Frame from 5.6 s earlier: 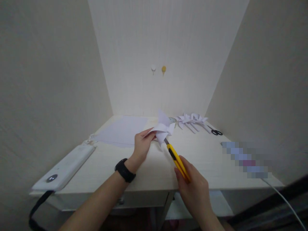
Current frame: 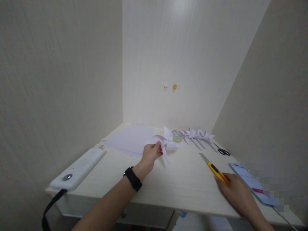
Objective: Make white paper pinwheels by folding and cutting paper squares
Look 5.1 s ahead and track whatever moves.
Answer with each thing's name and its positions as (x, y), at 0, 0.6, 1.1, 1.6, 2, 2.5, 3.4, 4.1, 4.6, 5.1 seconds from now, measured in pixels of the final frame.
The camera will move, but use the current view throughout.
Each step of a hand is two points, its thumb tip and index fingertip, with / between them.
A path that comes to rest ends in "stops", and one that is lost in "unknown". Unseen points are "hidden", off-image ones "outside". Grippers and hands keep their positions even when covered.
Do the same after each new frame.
white paper pinwheel: (166, 141) (166, 142) (170, 146) (171, 149) (172, 152) (172, 152) (175, 151) stops
yellow utility knife: (217, 172) (208, 164) hidden hidden hidden hidden (210, 169) stops
left hand: (161, 142)/(163, 146) (162, 142)/(164, 146) (164, 144)/(166, 150) (166, 147)/(167, 153) (166, 148)/(166, 155) (166, 148)/(166, 155) (173, 147)/(174, 152) (173, 147)/(174, 150) (173, 149)/(175, 151) (174, 152)/(175, 151)
right hand: (218, 175)/(219, 176) (209, 167)/(211, 171) (190, 151)/(185, 150) (185, 153)/(179, 153) (185, 153)/(179, 153) (183, 156)/(180, 158) (186, 156)/(181, 156) (186, 156)/(181, 157) stops

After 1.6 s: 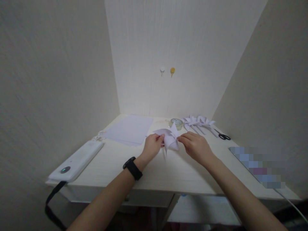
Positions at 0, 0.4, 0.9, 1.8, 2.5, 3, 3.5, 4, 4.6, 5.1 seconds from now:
white paper pinwheel: (170, 137) (171, 139) (170, 140) (174, 139) (176, 139) (176, 139) (175, 139) (174, 138) (170, 136) (165, 135)
left hand: (164, 135)/(165, 141) (165, 136)/(165, 143) (165, 136)/(165, 143) (171, 135)/(172, 139) (171, 135)/(173, 137) (172, 136)/(174, 138) (172, 139)/(173, 139) (170, 142)/(170, 139) (171, 141)/(170, 142) (166, 138)/(167, 140)
right hand: (184, 140)/(178, 140) (184, 140)/(178, 140) (182, 142)/(179, 145) (185, 143)/(180, 143) (185, 143)/(180, 144) (184, 143)/(180, 144) (182, 143)/(178, 144) (181, 140)/(179, 142) (176, 138)/(175, 141) (187, 144)/(186, 144)

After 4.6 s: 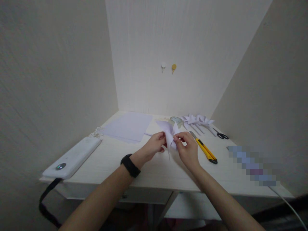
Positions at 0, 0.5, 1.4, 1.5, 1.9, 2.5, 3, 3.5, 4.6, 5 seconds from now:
white paper pinwheel: (170, 134) (164, 133) (162, 131) (164, 132) (165, 133) (169, 138) (179, 139) (192, 131) (184, 134) (184, 133)
white rolled paper stick: (149, 135) (149, 135) (149, 135) (149, 135) (149, 135) (149, 135) (149, 135) (148, 134) (169, 137) (166, 144)
left hand: (171, 139)/(169, 140) (166, 136)/(167, 138) (164, 133)/(159, 137) (165, 133)/(160, 138) (166, 136)/(161, 140) (169, 134)/(165, 141) (173, 129)/(171, 138) (168, 138)/(167, 140) (175, 131)/(178, 129) (176, 133)/(179, 130)
right hand: (176, 137)/(175, 139) (187, 143)/(186, 143) (184, 146)/(181, 144) (184, 145)/(181, 142) (172, 137)/(169, 137) (174, 138)/(170, 140) (177, 137)/(176, 136) (191, 134)/(194, 128) (183, 135)/(182, 131) (184, 134)/(182, 131)

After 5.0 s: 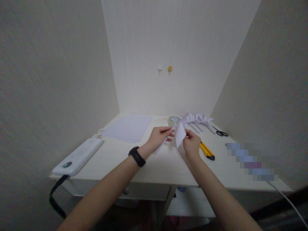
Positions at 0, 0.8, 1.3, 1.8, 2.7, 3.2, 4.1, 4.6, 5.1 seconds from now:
white paper pinwheel: (181, 132) (179, 131) (180, 131) (179, 131) (181, 130) (183, 129) (181, 129) (180, 129) (189, 121)
white rolled paper stick: (163, 142) (165, 143) (165, 144) (164, 145) hidden hidden hidden hidden (175, 131)
right hand: (181, 132)/(179, 130) (181, 134)/(179, 134) (181, 134)/(179, 132) (182, 134)/(179, 133) (182, 134)/(180, 134) (183, 133)/(181, 133) (182, 130)/(180, 134) (182, 130)/(178, 132) (191, 123)/(188, 126)

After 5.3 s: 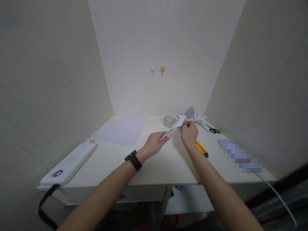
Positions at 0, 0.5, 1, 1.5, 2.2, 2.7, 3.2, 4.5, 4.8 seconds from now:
white paper pinwheel: (184, 119) (179, 119) (169, 114) (167, 113) (163, 112) (171, 109) (188, 107) (197, 117) (197, 117)
white rolled paper stick: (168, 132) (168, 133) (166, 129) (164, 127) (163, 123) (175, 126) (194, 123) (203, 126) (203, 126)
right hand: (185, 120)/(183, 124) (180, 120)/(177, 125) (175, 128)/(174, 124) (153, 128)/(156, 116) (157, 135)/(154, 126) (176, 134)/(175, 135) (197, 127)/(197, 129) (206, 131)/(212, 130) (206, 132)/(212, 130)

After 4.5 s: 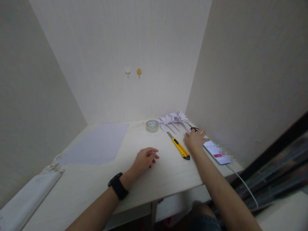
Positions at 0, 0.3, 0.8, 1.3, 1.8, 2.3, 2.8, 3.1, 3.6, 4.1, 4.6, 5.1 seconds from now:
yellow utility knife: (180, 148) (180, 148) (180, 148) (180, 148) (180, 149) (180, 147) (183, 155) stops
white paper sheet: (98, 142) (98, 142) (98, 142) (101, 144) (106, 139) (107, 140) (142, 160) (150, 155) (149, 148) (153, 149) (153, 145) (144, 153)
left hand: (157, 154)/(158, 152) (141, 155)/(143, 152) (99, 167)/(104, 158) (104, 162)/(109, 159) (103, 153)/(103, 154) (100, 148)/(102, 147) (157, 181)/(155, 169) (131, 141)/(128, 145) (131, 146)/(131, 140) (128, 141)/(129, 140) (120, 136)/(131, 143) (129, 144)/(125, 143)
right hand: (188, 133)/(193, 131) (188, 134)/(193, 132) (184, 137)/(186, 134) (183, 137)/(185, 135) (173, 144)/(176, 141) (179, 145)/(181, 141) (150, 153)/(151, 150) (159, 145)/(159, 140) (158, 147)/(156, 142) (163, 147)/(161, 140) (166, 146)/(163, 138) (163, 170)/(156, 149)

